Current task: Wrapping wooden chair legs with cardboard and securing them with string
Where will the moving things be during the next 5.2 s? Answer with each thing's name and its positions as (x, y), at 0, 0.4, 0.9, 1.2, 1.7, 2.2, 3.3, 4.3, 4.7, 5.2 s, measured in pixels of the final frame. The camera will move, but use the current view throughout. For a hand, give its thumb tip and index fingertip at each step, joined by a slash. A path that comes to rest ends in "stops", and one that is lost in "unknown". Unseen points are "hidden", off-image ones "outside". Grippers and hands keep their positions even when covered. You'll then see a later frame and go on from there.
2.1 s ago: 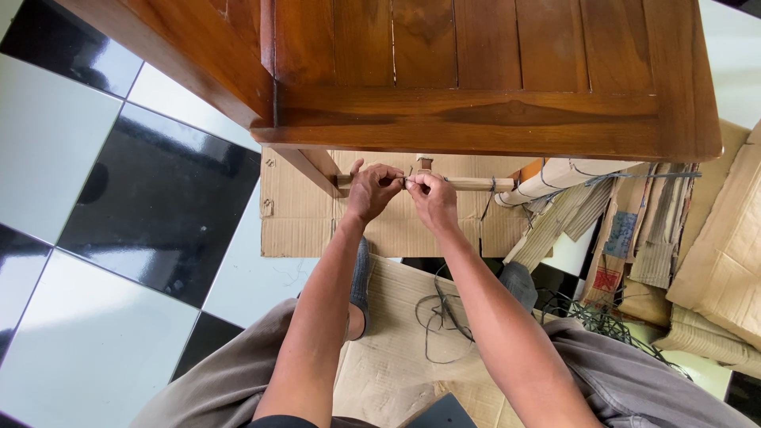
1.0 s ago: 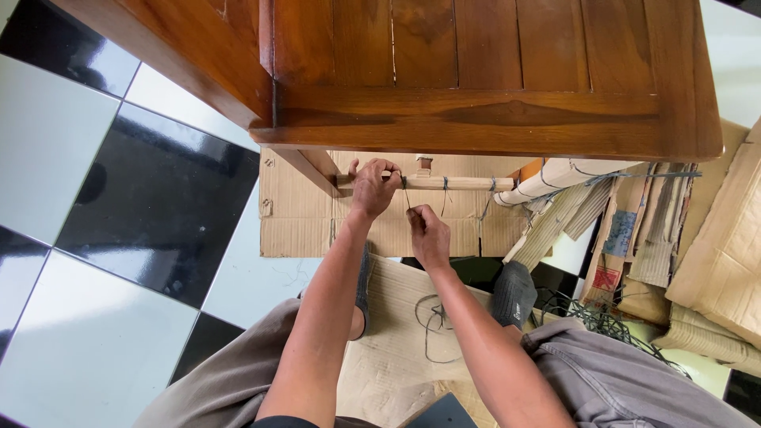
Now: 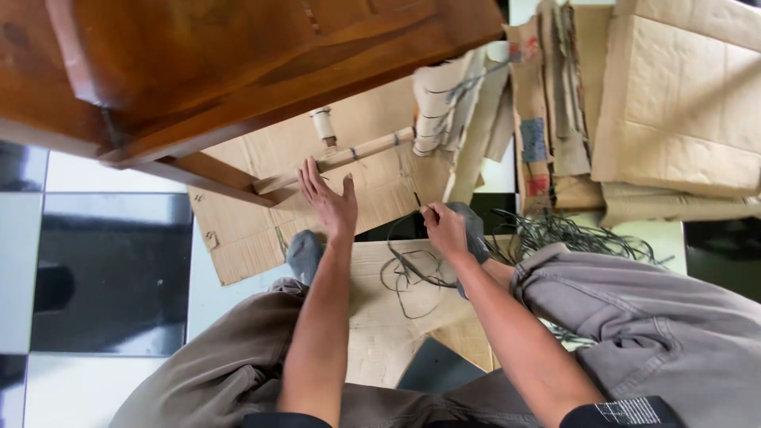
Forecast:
short black string: hidden hidden hidden (538, 221) (528, 206) (433, 220) (334, 229) (312, 202) (316, 207) (312, 202)
left hand: (349, 178)/(312, 158) (434, 231)/(423, 214) (441, 240)/(440, 233) (438, 244)/(440, 237) (443, 236)/(444, 228) (432, 198)/(429, 192) (339, 227)/(342, 231) (278, 181)/(270, 171) (285, 168)/(284, 150) (292, 157)/(291, 160)
right hand: (427, 208)/(424, 212) (485, 202)/(483, 202) (538, 209)/(539, 206) (539, 231)/(539, 225) (525, 190)/(526, 191) (429, 209)/(433, 207) (332, 221)/(336, 219) (298, 186)/(304, 193) (304, 201)/(307, 209) (294, 173)/(296, 177)

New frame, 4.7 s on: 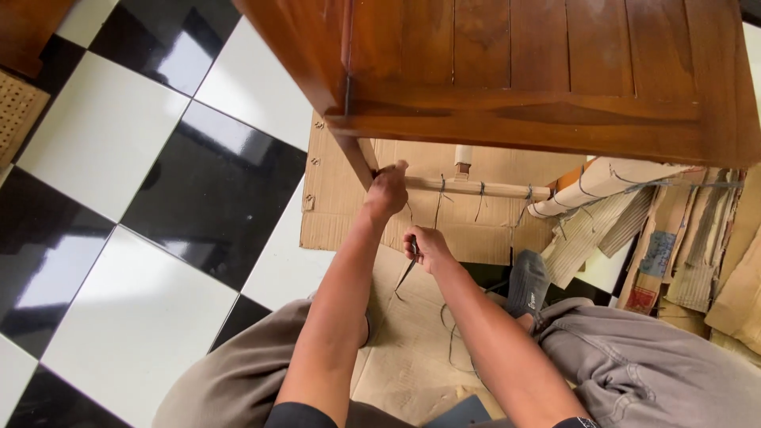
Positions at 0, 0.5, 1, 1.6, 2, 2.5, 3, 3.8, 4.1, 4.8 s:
short black string: (413, 238) (412, 231) (412, 231) (408, 199) (405, 181) (411, 171) (407, 170) (401, 167) (401, 163) (413, 188)
left hand: (398, 188)/(405, 171) (410, 181)/(407, 182) (411, 176)/(409, 182) (402, 191)/(404, 186) (400, 194)/(401, 192) (418, 196)/(416, 193) (418, 195)/(416, 193) (416, 194)/(414, 190) (416, 193)/(414, 190) (412, 198)/(413, 195)
right hand: (407, 229)/(406, 237) (411, 200)/(411, 204) (406, 204)/(408, 206) (412, 226)/(408, 221) (411, 175)/(414, 185) (415, 151)/(412, 161) (446, 136)/(429, 147) (417, 184)/(419, 162) (410, 175)/(410, 152) (415, 207)/(411, 208)

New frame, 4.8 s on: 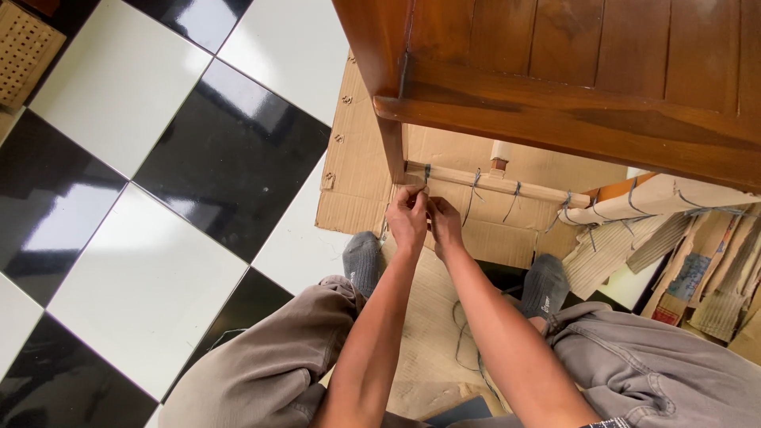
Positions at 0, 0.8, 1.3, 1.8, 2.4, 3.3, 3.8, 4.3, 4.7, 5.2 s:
left hand: (426, 192)/(427, 188) (426, 196)/(427, 194) (427, 196)/(419, 185) (427, 207)/(427, 207) (426, 179)/(423, 186) (425, 181)/(427, 181) (429, 181)/(430, 181) (425, 180)/(423, 181) (431, 182)/(429, 178) (425, 176)/(424, 175)
right hand: (426, 200)/(422, 201) (439, 187)/(437, 194) (429, 179)/(430, 182) (431, 175)/(430, 174) (425, 187)/(427, 178) (432, 186)/(438, 185) (433, 186)/(435, 184) stops

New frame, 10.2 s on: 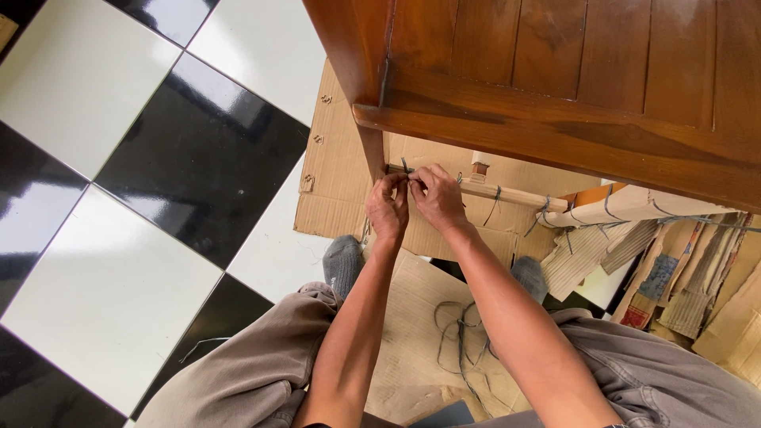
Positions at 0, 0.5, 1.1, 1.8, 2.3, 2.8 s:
left hand: (406, 180)/(406, 180) (404, 183)/(403, 184) (405, 182)/(402, 183) (397, 182)/(394, 184) (389, 190)/(389, 189) (388, 189)/(388, 189)
right hand: (414, 183)/(411, 182) (413, 183)/(411, 179) (414, 181)/(413, 179) (417, 180)/(415, 171) (421, 173)/(418, 167) (431, 238)/(426, 228)

